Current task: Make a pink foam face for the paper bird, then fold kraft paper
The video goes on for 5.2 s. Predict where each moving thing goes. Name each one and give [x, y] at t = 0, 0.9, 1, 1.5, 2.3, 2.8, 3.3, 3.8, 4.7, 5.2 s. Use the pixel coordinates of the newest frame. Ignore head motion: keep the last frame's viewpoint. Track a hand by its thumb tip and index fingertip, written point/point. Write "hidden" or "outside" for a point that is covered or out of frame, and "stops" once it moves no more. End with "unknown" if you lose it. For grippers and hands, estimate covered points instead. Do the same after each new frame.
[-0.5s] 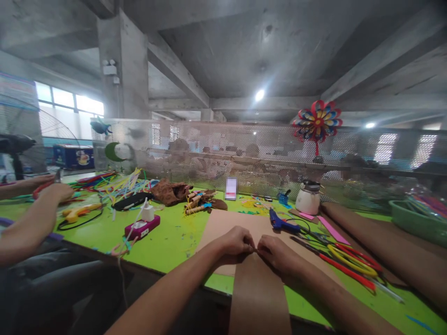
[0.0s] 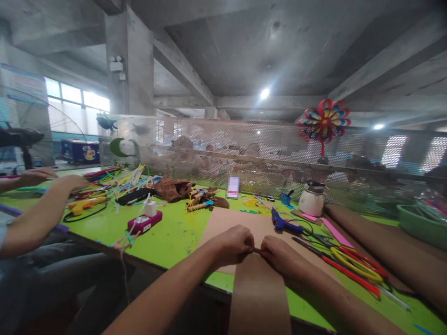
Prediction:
long brown kraft paper strip: [260, 293] [255, 295] [255, 295] [261, 294] [270, 297] [265, 296] [264, 296] [263, 299] stops
left hand: [249, 252]/[253, 253] [237, 250]/[243, 250] [235, 249]/[243, 249] [237, 245]/[243, 245] [261, 242]/[252, 248] [262, 245]/[255, 252] [263, 246]/[255, 251] [262, 249]/[256, 253] [264, 250]/[253, 256] [263, 250]/[251, 254]
right hand: [263, 251]/[266, 258] [274, 257]/[274, 260] [275, 259]/[275, 261] [273, 256]/[271, 256] [272, 241]/[270, 250] [266, 243]/[267, 252] [267, 245]/[273, 252] [263, 252]/[263, 258] [267, 249]/[275, 260] [270, 250]/[283, 260]

